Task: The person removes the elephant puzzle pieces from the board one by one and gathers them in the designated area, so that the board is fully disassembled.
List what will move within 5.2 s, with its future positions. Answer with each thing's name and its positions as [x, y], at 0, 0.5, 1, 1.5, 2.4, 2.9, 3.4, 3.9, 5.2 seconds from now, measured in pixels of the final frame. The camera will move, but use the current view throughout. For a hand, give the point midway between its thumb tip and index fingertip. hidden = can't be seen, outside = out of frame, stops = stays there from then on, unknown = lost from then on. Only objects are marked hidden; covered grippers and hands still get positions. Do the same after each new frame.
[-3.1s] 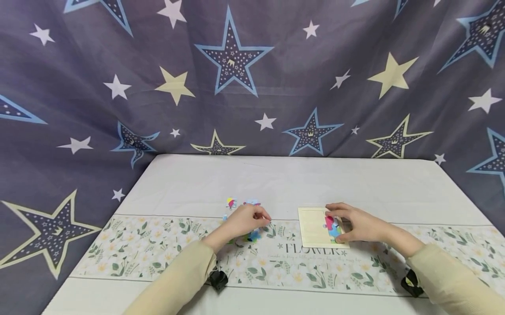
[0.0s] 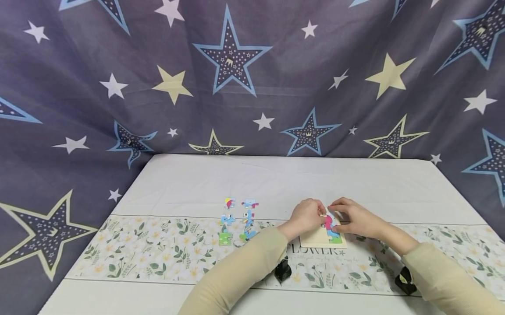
white and pink corner puzzle piece: [329, 215] [330, 215] [330, 215] [329, 215] [327, 215] [314, 211] [299, 207] [286, 204] [275, 202]
left hand: [320, 217] [321, 218] [321, 219] [321, 214] [318, 210] [306, 206] [290, 202] [278, 198] [267, 198]

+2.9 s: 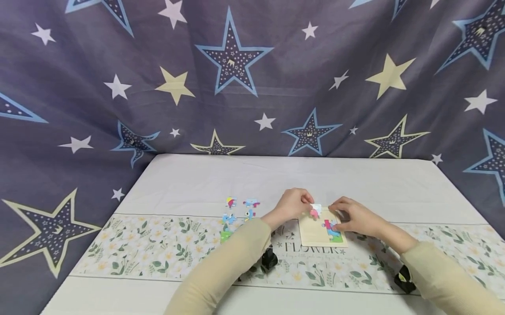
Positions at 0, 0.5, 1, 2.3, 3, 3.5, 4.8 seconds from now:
white and pink corner puzzle piece: [315, 210] [300, 206] [287, 203] [276, 201] stops
left hand: [307, 206] [292, 201] [279, 197] [268, 198] [268, 198] [268, 198] [318, 220]

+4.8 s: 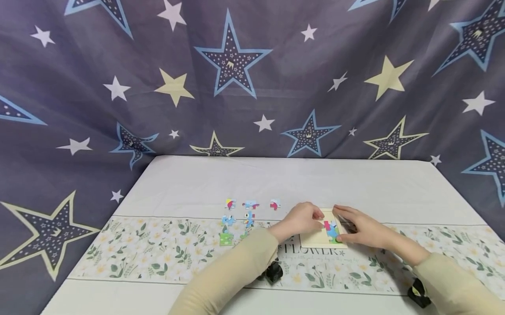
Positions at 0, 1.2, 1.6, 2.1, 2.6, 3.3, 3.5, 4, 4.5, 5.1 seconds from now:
pink and blue edge puzzle piece: [330, 226] [331, 225] [331, 223] [330, 221] [318, 221] [299, 219] [293, 217] [278, 218] stops
left hand: [318, 221] [323, 223] [323, 221] [321, 216] [311, 216] [292, 212] [286, 212] [272, 213] stops

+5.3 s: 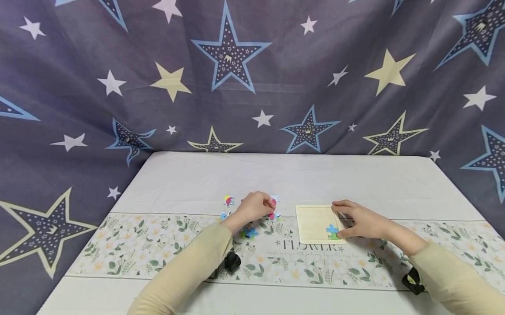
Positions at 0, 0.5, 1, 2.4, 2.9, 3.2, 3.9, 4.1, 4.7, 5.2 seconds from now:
blue and green corner puzzle piece: [333, 233] [333, 233] [333, 233] [334, 233] [334, 233] [332, 231] [326, 229] [322, 229] [300, 227] [283, 228]
left hand: [269, 209] [284, 208] [315, 221] [328, 233] [327, 231] [324, 228] [319, 222] [317, 222] [295, 219] [278, 220]

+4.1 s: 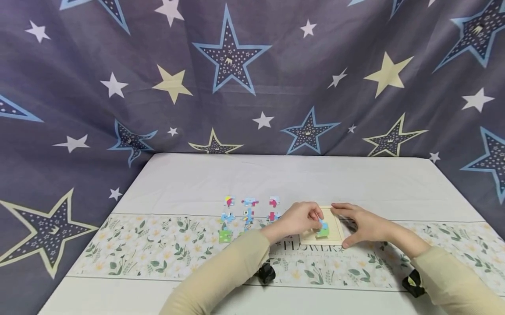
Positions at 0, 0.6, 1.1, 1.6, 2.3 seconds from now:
blue and green corner puzzle piece: [322, 229] [300, 228] [283, 229] [276, 232] [276, 234]
left hand: [317, 222] [295, 220] [278, 221] [270, 225] [271, 228]

